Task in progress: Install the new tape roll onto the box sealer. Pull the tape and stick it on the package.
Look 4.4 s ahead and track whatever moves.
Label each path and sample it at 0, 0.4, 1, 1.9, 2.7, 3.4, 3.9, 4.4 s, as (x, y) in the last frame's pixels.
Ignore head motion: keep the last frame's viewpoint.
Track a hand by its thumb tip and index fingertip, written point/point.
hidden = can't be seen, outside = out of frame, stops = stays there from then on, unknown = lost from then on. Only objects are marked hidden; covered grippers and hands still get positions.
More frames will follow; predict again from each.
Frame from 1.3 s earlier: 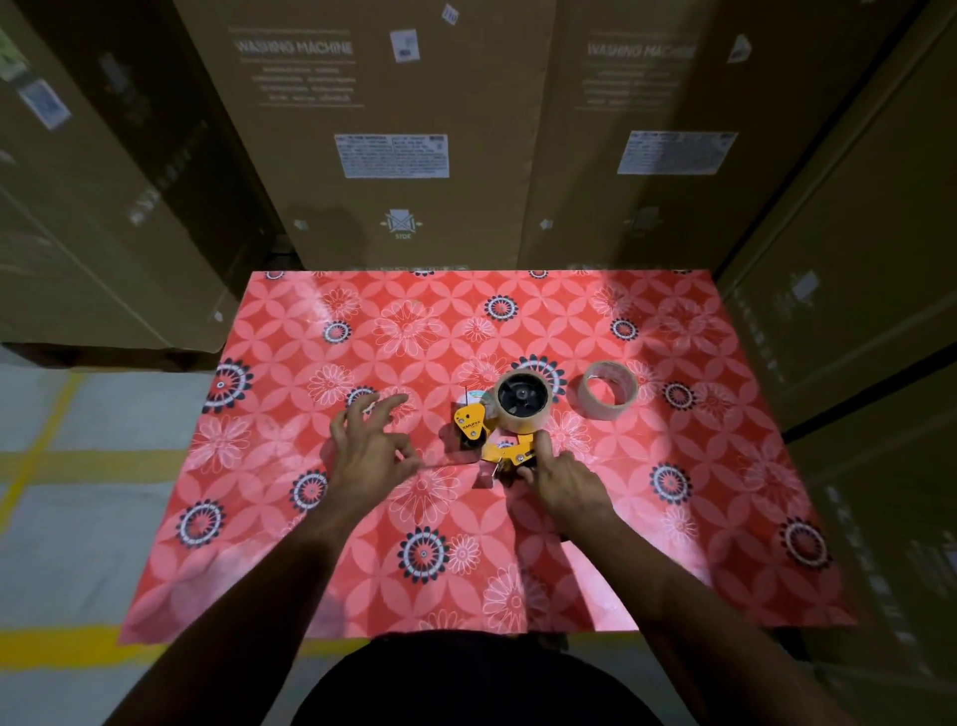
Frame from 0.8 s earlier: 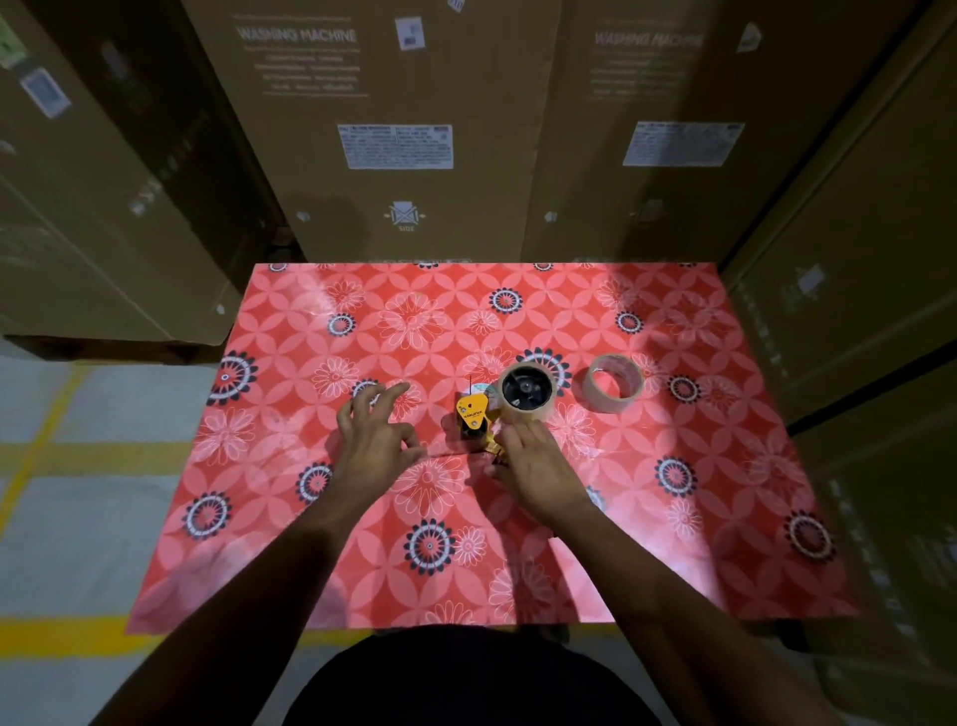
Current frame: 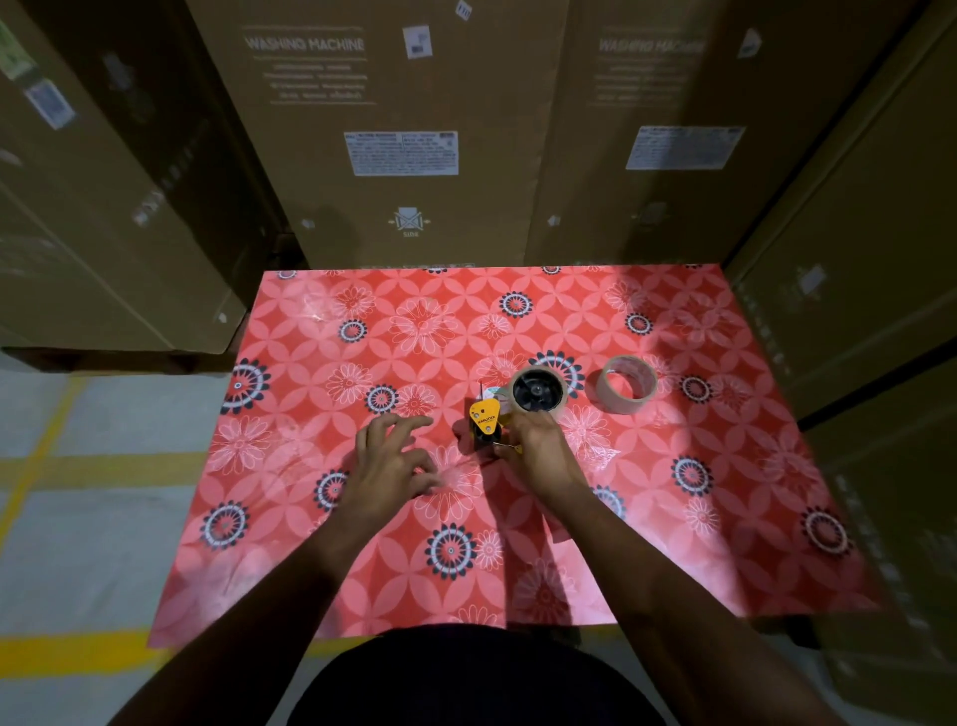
yellow and black tape dispenser with tape roll: (519, 419) (527, 431) (531, 430) (513, 403) (512, 390) (431, 404) (358, 422) (355, 428)
left hand: (443, 489)/(429, 480) (405, 490)/(397, 467) (436, 499)/(422, 463) (404, 421)/(423, 438) (416, 422)/(418, 426) (335, 454)/(336, 449) (262, 464)/(260, 464) (263, 458)/(232, 470)
right hand: (502, 446)/(509, 417) (575, 418)/(576, 449) (563, 421)/(513, 490) (535, 405)/(553, 456) (532, 400)/(552, 448) (448, 414)/(472, 456) (365, 425)/(404, 456) (369, 427)/(390, 464)

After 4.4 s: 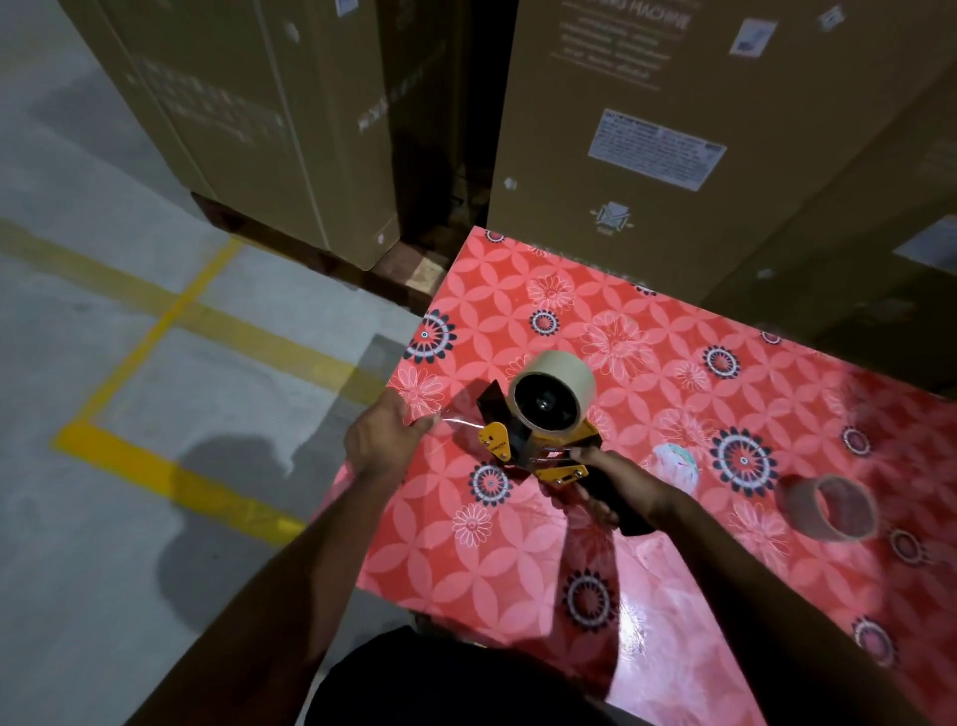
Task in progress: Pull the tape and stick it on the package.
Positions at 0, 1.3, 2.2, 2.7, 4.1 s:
yellow and black tape dispenser with tape roll: (544, 439) (623, 479) (699, 505) (652, 524) (707, 490)
left hand: (432, 420)/(405, 421) (508, 485)/(486, 429) (567, 522)/(545, 455) (576, 546)/(543, 453) (576, 546)/(545, 450)
right hand: (568, 449)/(578, 496) (660, 489)/(673, 537) (754, 524)/(728, 536) (701, 566)/(718, 503) (709, 499)/(674, 532)

